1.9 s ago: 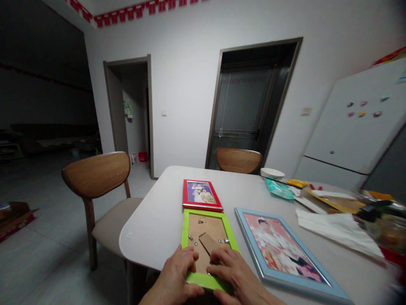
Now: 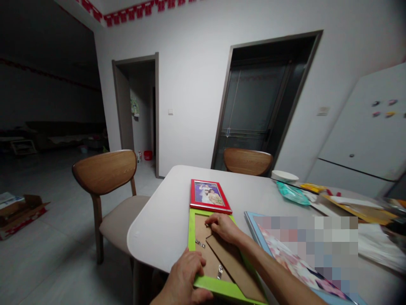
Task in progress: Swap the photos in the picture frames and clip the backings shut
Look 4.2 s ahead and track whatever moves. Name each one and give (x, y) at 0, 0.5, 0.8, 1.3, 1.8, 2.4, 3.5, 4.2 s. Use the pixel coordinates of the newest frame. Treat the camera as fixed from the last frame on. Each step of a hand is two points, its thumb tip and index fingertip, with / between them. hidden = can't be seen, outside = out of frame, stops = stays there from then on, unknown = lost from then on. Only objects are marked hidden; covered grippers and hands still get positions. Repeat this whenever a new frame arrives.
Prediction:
green picture frame: (219, 249) (221, 250) (221, 250) (221, 252) (223, 251) (221, 252) (199, 238) (275, 243)
left hand: (209, 299)/(204, 279) (210, 302)/(206, 281) (209, 300)/(207, 280) (206, 293)/(204, 277) (206, 292)/(206, 276) (204, 291)/(204, 279) (191, 235)/(180, 213) (267, 272)/(243, 231)
right hand: (212, 224)/(205, 223) (209, 217)/(211, 218) (209, 215)/(212, 216) (233, 239)/(230, 240) (240, 246)/(234, 248) (241, 244)/(237, 241) (212, 247)/(207, 228) (298, 240)/(290, 222)

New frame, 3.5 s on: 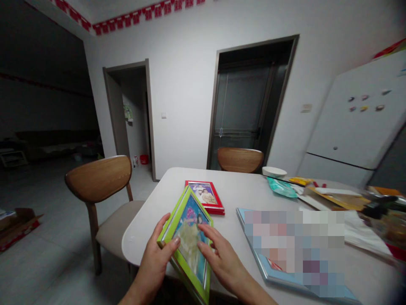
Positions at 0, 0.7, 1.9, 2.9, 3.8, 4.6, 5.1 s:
green picture frame: (189, 237) (260, 237) (283, 246) stops
larger red picture frame: (206, 196) (206, 196) (204, 195) (213, 253) (210, 251) stops
left hand: (179, 235)/(171, 215) (251, 264)/(231, 228) (196, 210)/(193, 205) (189, 248)/(184, 224) (187, 255)/(183, 228) stops
right hand: (202, 245)/(198, 228) (282, 232)/(276, 216) (219, 199)/(219, 198) (195, 293)/(182, 269) (224, 239)/(221, 243) (195, 230)/(196, 233) (203, 224)/(201, 221)

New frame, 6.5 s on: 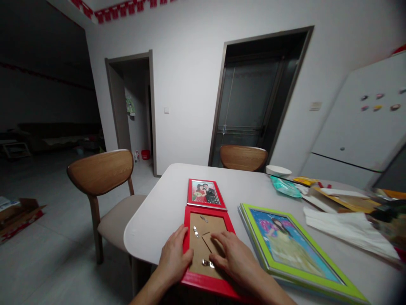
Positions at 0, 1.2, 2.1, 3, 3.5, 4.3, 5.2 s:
brown backing board with stand: (211, 242) (167, 239) (160, 235) (160, 235) (160, 235) (160, 235) (167, 239)
purple wedding photo: hidden (215, 246) (188, 225) (192, 239) (186, 218) (229, 241) (221, 242)
left hand: (189, 249)/(188, 227) (153, 228)/(151, 219) (180, 237)/(174, 212) (180, 265)/(180, 241) (182, 241)/(187, 218) (206, 261)/(200, 232) (154, 269)/(159, 239)
right hand: (216, 255)/(211, 239) (236, 238)/(230, 222) (241, 232)/(231, 214) (220, 240)/(215, 225) (196, 213)/(200, 192) (241, 224)/(232, 214) (192, 246)/(190, 233)

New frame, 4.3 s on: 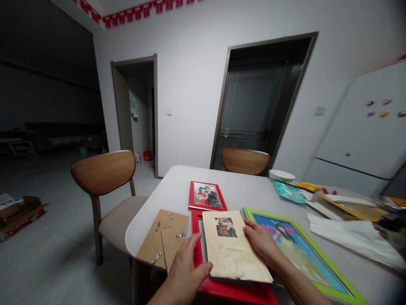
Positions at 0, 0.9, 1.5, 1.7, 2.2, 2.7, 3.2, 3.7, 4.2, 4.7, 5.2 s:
larger red picture frame: (227, 258) (227, 258) (227, 258) (227, 258) (216, 248) (216, 248) (215, 245) (214, 246) stops
brown backing board with stand: (166, 241) (169, 241) (195, 239) (215, 245) (215, 245) (216, 247) (216, 243) (215, 244) (214, 243) (212, 244) (210, 245)
purple wedding photo: (231, 245) (223, 246) (221, 227) hidden hidden hidden hidden hidden hidden hidden hidden
left hand: (208, 265)/(201, 235) (155, 271)/(160, 241) (187, 269)/(186, 242) (212, 280)/(210, 251) (214, 295)/(208, 256) (213, 298)/(204, 253) (208, 292)/(202, 250) (210, 291)/(203, 250) (207, 294)/(202, 265) (207, 289)/(201, 270) (207, 295)/(200, 269)
right hand: (243, 228)/(234, 218) (193, 249)/(191, 235) (216, 266)/(204, 248) (242, 272)/(229, 254) (232, 270)/(222, 256) (225, 243)/(225, 250) (218, 267)/(208, 259) (216, 286)/(210, 280) (197, 236)/(194, 237) (198, 238)/(190, 237) (205, 217)/(205, 220)

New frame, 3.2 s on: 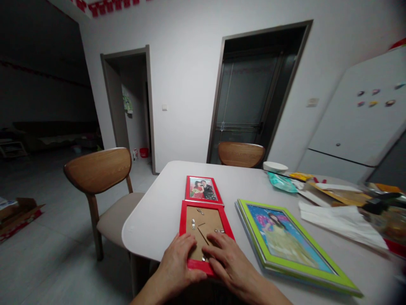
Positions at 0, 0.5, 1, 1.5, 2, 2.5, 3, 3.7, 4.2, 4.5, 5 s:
larger red picture frame: (209, 236) (208, 238) (208, 238) (207, 238) (208, 239) (209, 238) (229, 219) (286, 235) (290, 237) (286, 238) (286, 238)
smaller red picture frame: (203, 189) (203, 189) (203, 189) (203, 189) (203, 189) (203, 189) (203, 189) (203, 189) (204, 190) (203, 201) (204, 231)
brown backing board with stand: (208, 235) (207, 235) (207, 235) (205, 236) (204, 238) (206, 235) (240, 216) hidden hidden hidden hidden
photo of couple in red dress and dark suit: (203, 188) (203, 188) (203, 188) (203, 188) (203, 188) (203, 188) (203, 188) (203, 188) (204, 188) (203, 199) (204, 228)
left hand: (204, 281)/(198, 243) (205, 281)/(199, 243) (203, 284)/(198, 257) (202, 279)/(196, 262) (203, 285)/(196, 260) (204, 289)/(205, 257) (239, 251)/(231, 242) (278, 253)/(261, 220) (223, 216)/(215, 198) (214, 232)/(207, 213) (217, 268)/(216, 257)
right hand: (213, 258)/(204, 251) (210, 276)/(205, 270) (193, 230)/(190, 231) (194, 231)/(186, 231) (201, 211)/(201, 214) (206, 206)/(205, 210) (220, 228)/(212, 227) (311, 227)/(303, 218) (256, 222)/(249, 210) (219, 231)/(216, 216) (232, 222)/(229, 208)

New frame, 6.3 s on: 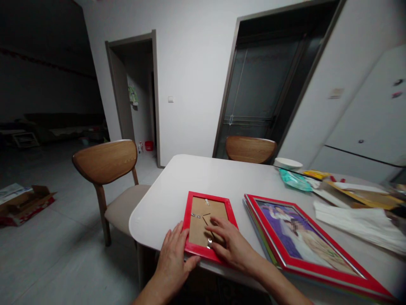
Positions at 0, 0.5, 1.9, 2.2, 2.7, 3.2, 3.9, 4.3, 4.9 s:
small brown backing board with stand: (210, 225) (209, 223) (210, 225) (211, 226) (210, 225) (194, 211) (168, 218) (159, 218) (159, 218)
photo of couple in red dress and dark suit: hidden hidden hidden hidden hidden hidden (213, 225) (211, 212) (184, 218)
left hand: (194, 256)/(191, 230) (199, 262)/(197, 245) (199, 260)/(198, 242) (199, 260)/(197, 244) (198, 259)/(198, 244) (184, 219)/(183, 208) (164, 223)/(163, 208) (222, 241)/(226, 218) (170, 230)/(168, 213)
right hand: (214, 242)/(206, 229) (204, 234)/(199, 231) (230, 223)/(221, 218) (227, 217)/(222, 218) (213, 230)/(211, 220) (207, 217)/(205, 208) (236, 222)/(236, 207) (233, 214)/(233, 194) (238, 233)/(233, 217)

